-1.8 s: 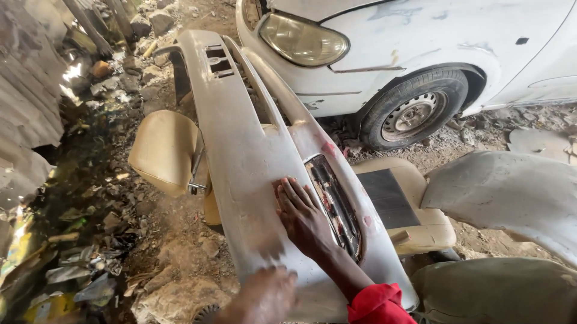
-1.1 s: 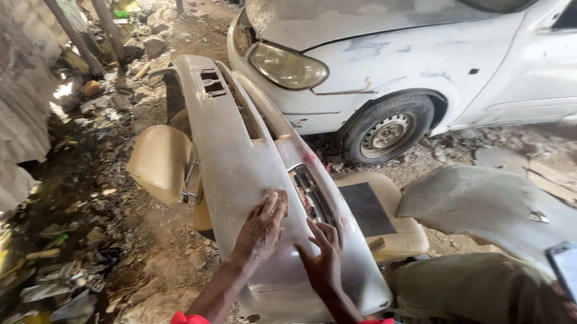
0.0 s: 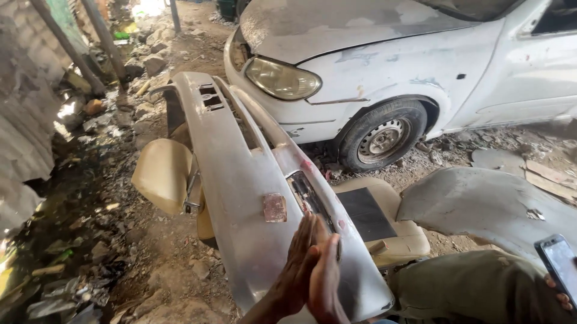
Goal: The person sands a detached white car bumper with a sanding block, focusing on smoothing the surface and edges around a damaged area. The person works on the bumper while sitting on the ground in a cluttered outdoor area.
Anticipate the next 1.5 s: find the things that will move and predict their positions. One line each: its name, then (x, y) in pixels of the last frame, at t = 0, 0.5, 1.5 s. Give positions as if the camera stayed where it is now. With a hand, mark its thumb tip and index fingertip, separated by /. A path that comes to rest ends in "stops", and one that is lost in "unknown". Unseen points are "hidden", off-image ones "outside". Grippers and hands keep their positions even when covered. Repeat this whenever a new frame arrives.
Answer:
left hand: (310, 252)/(307, 224) (291, 232)/(285, 204) (301, 243)/(278, 206)
right hand: (334, 238)/(315, 220) (323, 236)/(320, 233) (299, 257)/(294, 254)

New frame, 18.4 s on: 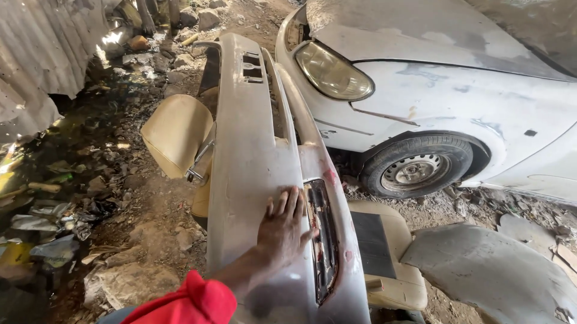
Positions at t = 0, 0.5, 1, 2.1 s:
left hand: (317, 230)/(302, 191) (311, 227)/(299, 196) (262, 200)/(284, 219) (271, 216)/(304, 190)

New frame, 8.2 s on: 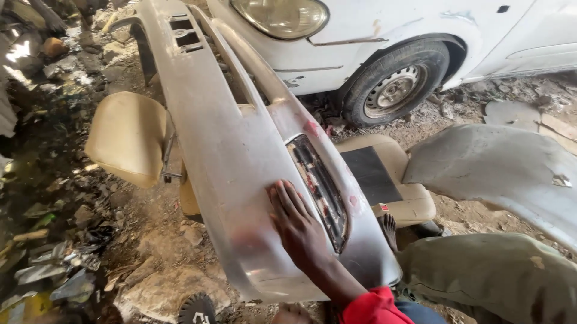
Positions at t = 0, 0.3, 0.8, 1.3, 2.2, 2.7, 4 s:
reddish-brown sanding block: (279, 193) (278, 213) (272, 224) (249, 196) (243, 193) (251, 201) (251, 198)
left hand: (311, 323)/(304, 309) outside/(300, 310) (299, 323)/(294, 309) (283, 322)/(280, 305) (265, 267)/(248, 205) (270, 263)/(251, 210) (276, 257)/(254, 203)
right hand: (272, 216)/(273, 192) (275, 232)/(273, 209) (270, 243)/(267, 221) (250, 219)/(242, 196) (252, 218)/(244, 188) (330, 217)/(329, 223) (322, 211)/(330, 212)

